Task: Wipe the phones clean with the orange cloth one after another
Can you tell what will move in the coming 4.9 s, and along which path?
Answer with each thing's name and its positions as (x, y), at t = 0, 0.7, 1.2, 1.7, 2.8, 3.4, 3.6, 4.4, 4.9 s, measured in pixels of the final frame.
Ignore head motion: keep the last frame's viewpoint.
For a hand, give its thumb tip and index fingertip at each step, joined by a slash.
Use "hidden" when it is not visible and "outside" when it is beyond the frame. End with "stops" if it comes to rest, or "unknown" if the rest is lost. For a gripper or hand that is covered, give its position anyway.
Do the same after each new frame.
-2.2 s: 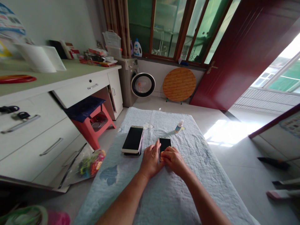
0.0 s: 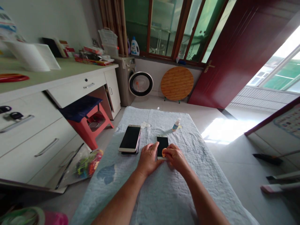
orange cloth: (164, 153) (162, 159) (161, 158) (170, 151) (167, 139) (169, 156) (168, 148) (160, 134) (160, 134)
right hand: (165, 153)/(162, 156) (164, 158)/(161, 162) (162, 157)/(160, 162) (170, 150)/(169, 153) (169, 138)/(167, 141) (170, 154)/(169, 159) (169, 146)/(168, 150) (162, 134)/(159, 135) (162, 134)/(159, 135)

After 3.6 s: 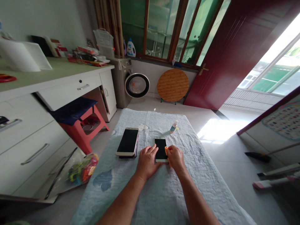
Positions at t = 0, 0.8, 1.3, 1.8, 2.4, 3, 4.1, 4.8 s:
orange cloth: (166, 150) (158, 136) (158, 136) (165, 143) (164, 157) (158, 136) (156, 154) (169, 145)
left hand: (162, 162)/(159, 148) (161, 162)/(159, 149) (161, 163)/(159, 148) (162, 162)/(159, 148) (163, 161)/(159, 148) (162, 161)/(159, 149) (159, 160)/(152, 141) (164, 160)/(161, 150)
right hand: (167, 148)/(167, 152) (160, 136)/(157, 137) (160, 136)/(157, 137) (167, 143)/(166, 145) (168, 158)/(164, 160) (159, 136)/(156, 137) (157, 153)/(154, 156) (170, 141)/(168, 142)

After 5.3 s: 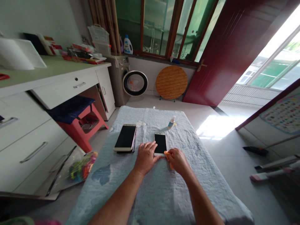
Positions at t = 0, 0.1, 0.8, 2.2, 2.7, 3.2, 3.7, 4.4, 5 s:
orange cloth: (168, 156) (169, 159) (158, 159) (165, 154) (163, 150) (161, 139) (152, 136) (155, 145) (153, 138)
left hand: (161, 155)/(158, 145) (160, 155)/(159, 145) (157, 152)/(159, 146) (155, 151)/(159, 146) (155, 151)/(159, 146) (154, 151)/(159, 146) (154, 152)/(159, 147) (154, 153)/(154, 138) (159, 156)/(153, 137)
right hand: (168, 153)/(167, 157) (168, 156)/(168, 161) (160, 158)/(158, 161) (168, 153)/(164, 156) (165, 150)/(161, 152) (163, 138)/(161, 139) (154, 134)/(152, 136) (157, 144)/(154, 146) (155, 137)/(154, 140)

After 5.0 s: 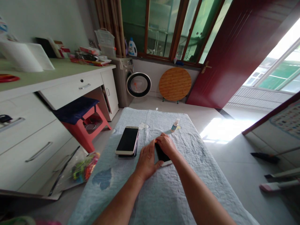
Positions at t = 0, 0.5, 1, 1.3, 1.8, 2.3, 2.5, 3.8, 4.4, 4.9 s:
white smartphone: (163, 153) (163, 153) (162, 148) (163, 148) (163, 150) (163, 152) (162, 152) (164, 150) (162, 148) (159, 147)
orange cloth: (156, 141) (156, 141) (158, 160) (160, 162) (169, 152) (160, 141) (159, 144) (173, 152) (170, 152) (167, 155)
left hand: (161, 160)/(155, 141) (164, 164)/(159, 149) (162, 162)/(157, 142) (163, 162)/(160, 148) (163, 164)/(160, 148) (164, 164)/(161, 147) (163, 164)/(159, 145) (165, 164)/(160, 149) (164, 160)/(162, 147) (161, 157)/(158, 146)
right hand: (158, 141)/(156, 144) (158, 140)/(155, 142) (161, 160)/(155, 161) (164, 162)/(158, 164) (172, 153)/(167, 154) (162, 140)/(161, 144) (160, 145)/(158, 149) (170, 145)/(170, 149) (170, 146)/(169, 146) (166, 148)/(165, 147)

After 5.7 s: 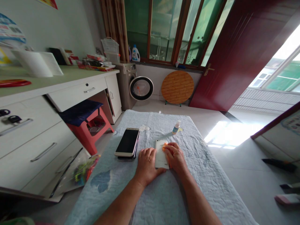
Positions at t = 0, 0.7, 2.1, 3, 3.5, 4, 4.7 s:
orange cloth: (165, 148) (157, 159) (165, 159) (161, 165) (163, 166) (167, 150) (163, 156)
left hand: (167, 171)/(158, 152) (165, 166)/(157, 151) (166, 168)/(158, 153) (162, 168)/(159, 152) stops
right hand: (166, 150)/(163, 150) (160, 158)/(156, 160) (168, 159)/(164, 161) (165, 164)/(161, 167) (166, 166)/(163, 169) (169, 150)/(166, 151) (166, 157)/(162, 159)

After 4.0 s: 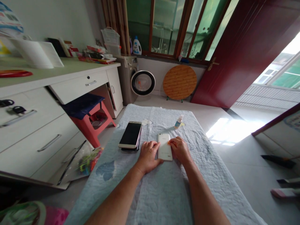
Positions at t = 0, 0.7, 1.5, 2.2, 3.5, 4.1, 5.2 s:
orange cloth: (170, 143) (165, 149) (165, 135) (165, 136) (159, 133) (163, 133) (171, 145)
right hand: (171, 143)/(168, 145) (168, 150)/(165, 152) (166, 134)/(164, 136) (167, 136)/(165, 137) (158, 132)/(157, 134) (164, 132)/(163, 134) (172, 144)/(171, 146)

